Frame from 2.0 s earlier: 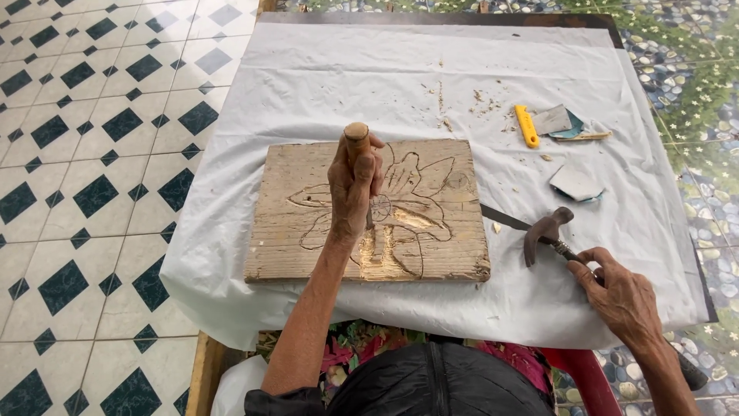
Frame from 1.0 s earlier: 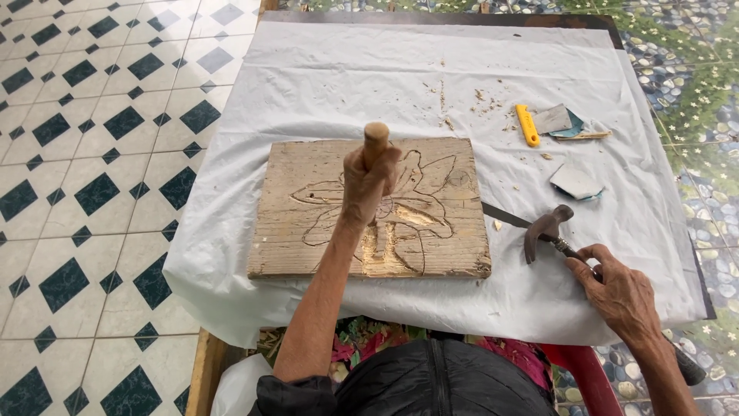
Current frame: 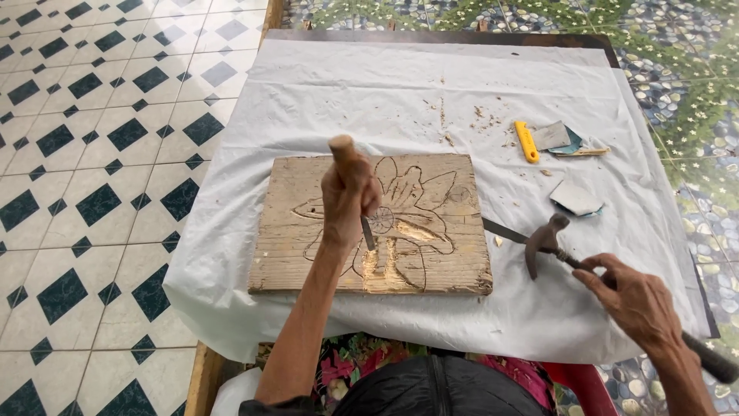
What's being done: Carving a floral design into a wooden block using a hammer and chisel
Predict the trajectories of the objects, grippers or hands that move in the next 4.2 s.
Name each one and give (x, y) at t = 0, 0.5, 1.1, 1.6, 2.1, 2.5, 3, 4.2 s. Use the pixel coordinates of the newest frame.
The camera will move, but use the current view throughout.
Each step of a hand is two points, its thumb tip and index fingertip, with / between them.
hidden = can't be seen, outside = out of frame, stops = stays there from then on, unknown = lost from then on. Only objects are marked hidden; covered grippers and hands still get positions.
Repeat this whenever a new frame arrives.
wooden-handled chisel: (353, 185) (491, 275) (517, 244) (508, 262) (471, 209) (415, 188) (400, 197) (426, 235)
claw hammer with black grip: (604, 281) (604, 264) stops
left hand: (360, 164)/(370, 172) (518, 294)/(518, 252) (316, 229)/(294, 203) (286, 241)/(277, 222) (348, 196)/(330, 176) (353, 185)/(334, 164) (349, 180)/(332, 164) (348, 177)/(331, 162)
right hand: (580, 281)/(586, 270) (472, 291)/(482, 257) (499, 265)/(511, 246) (490, 288)/(500, 247) (450, 219)/(446, 199) (393, 200)/(415, 172) (369, 204)/(373, 186) (395, 229)/(392, 241)

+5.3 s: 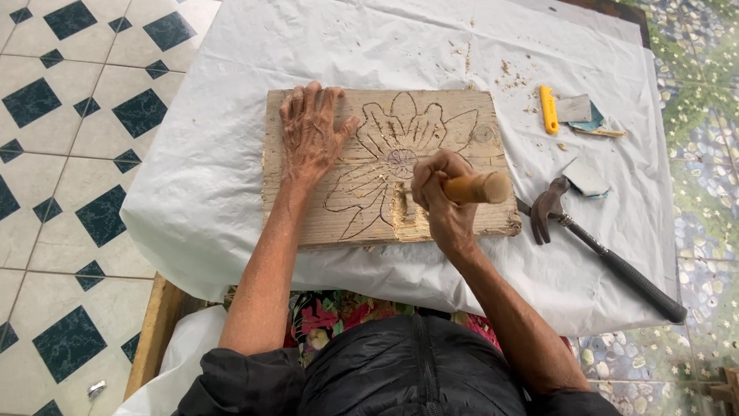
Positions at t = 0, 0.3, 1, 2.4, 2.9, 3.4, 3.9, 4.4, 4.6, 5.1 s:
wooden-handled chisel: (450, 190) (466, 191) (461, 187) (463, 143) (453, 147) (443, 156) (459, 147) (457, 150) (447, 156) (452, 210)
right hand: (423, 168)/(417, 185) (440, 172)/(434, 184) (434, 164)/(430, 179) (449, 110)/(466, 94) (459, 110)/(442, 109) (422, 124)/(413, 138) (435, 118)/(451, 105) (450, 100)/(444, 134) (433, 113)/(433, 148) (426, 183)/(437, 219)

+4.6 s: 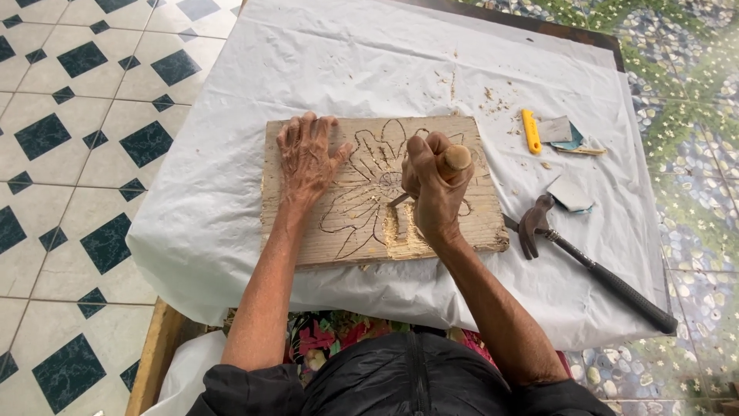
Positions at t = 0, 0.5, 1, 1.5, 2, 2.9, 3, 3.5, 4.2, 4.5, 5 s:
wooden-handled chisel: (432, 176) (438, 225) (442, 202) (444, 200) (444, 198) (428, 237) (425, 255) (433, 217) (443, 225) (454, 241) (453, 249)
right hand: (417, 137)/(419, 169) (413, 200)/(425, 233) (424, 175)/(429, 205) (427, 172)/(425, 199) (430, 164)/(427, 196) (403, 221)/(419, 248) (397, 237)/(406, 256) (421, 194)/(417, 224) (426, 204)/(435, 228) (437, 218)/(448, 247) (436, 227)/(450, 254)

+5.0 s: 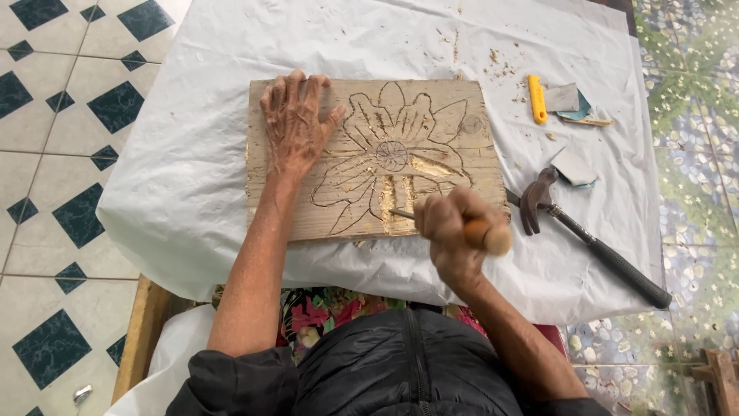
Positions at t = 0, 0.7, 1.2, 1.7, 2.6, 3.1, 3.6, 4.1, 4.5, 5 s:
wooden-handled chisel: (458, 229) (460, 221) (454, 209) (456, 224) (473, 179) (454, 153) (434, 149) (424, 162) (468, 190) (473, 177)
right hand: (440, 205)/(455, 235) (437, 194)/(454, 225) (433, 182)/(448, 213) (432, 199)/(439, 231) (465, 151)/(452, 153) (437, 135)/(464, 87) (408, 139)/(435, 89) (390, 160)/(411, 121) (438, 195)/(455, 173) (447, 183)/(474, 149)

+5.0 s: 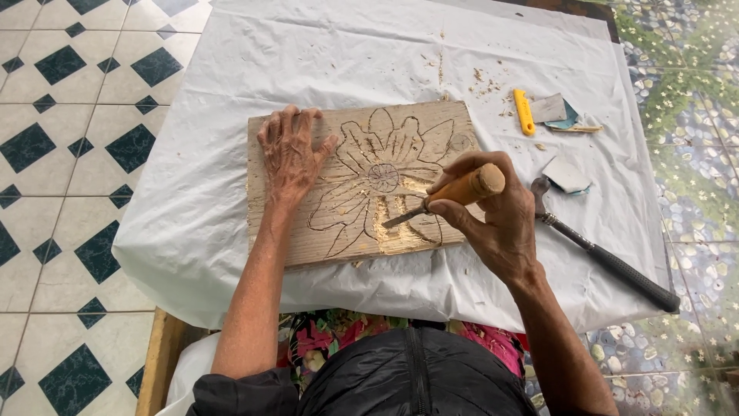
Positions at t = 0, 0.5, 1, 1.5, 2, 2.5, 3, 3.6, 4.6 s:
wooden-handled chisel: (451, 196) (446, 215) (422, 190) (419, 179) (377, 168) (370, 163) (379, 166) (393, 163) (413, 170)
claw hammer with black grip: (589, 247) (589, 247) (589, 247) (589, 247) (589, 247) (589, 247) (589, 247) (588, 249) outside
left hand: (334, 138)/(317, 120) (335, 139)/(317, 119) (332, 140)/(316, 122) (424, 190)/(407, 119) (400, 160)/(374, 140) (387, 141)/(376, 121) (395, 147)/(382, 126) (413, 149)/(404, 139) (444, 159)/(430, 163)
right hand: (427, 203)/(449, 170) (425, 223)/(454, 182) (394, 199)/(431, 155) (415, 180)/(418, 134) (566, 238)/(579, 215) (555, 239)/(571, 219) (555, 239)/(569, 219) (557, 241)/(565, 229) (714, 122)/(679, 101)

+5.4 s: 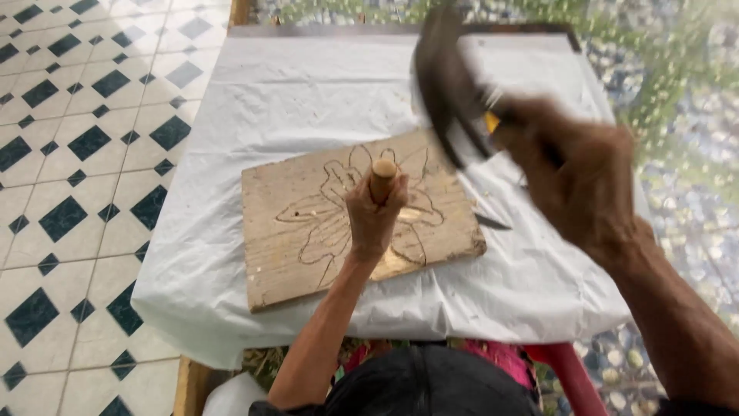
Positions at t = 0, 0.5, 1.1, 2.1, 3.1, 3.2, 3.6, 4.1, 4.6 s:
wooden-handled chisel: (380, 191) (333, 189) (342, 192) (343, 193) (374, 195) (371, 202) (368, 196) (366, 195) (306, 199)
claw hammer with black grip: (525, 133) (521, 197) (524, 203) (512, 215) (516, 110) (469, 182) (463, 180) (488, 196) (576, 263)
left hand: (406, 180)/(396, 188) (351, 167)/(344, 200) (359, 171)/(359, 196) (363, 180)/(365, 195) (399, 186)/(390, 193) (396, 182)/(392, 178) (394, 182)/(382, 195) (393, 188)/(385, 193) (320, 177)/(315, 191)
right hand: (512, 124)/(501, 107) (496, 192)/(481, 170) (499, 198)/(489, 178) (491, 213)/(481, 191) (501, 95)/(484, 87) (450, 185)/(424, 172) (442, 184)/(424, 169) (463, 203)/(451, 178) (551, 259)/(556, 244)

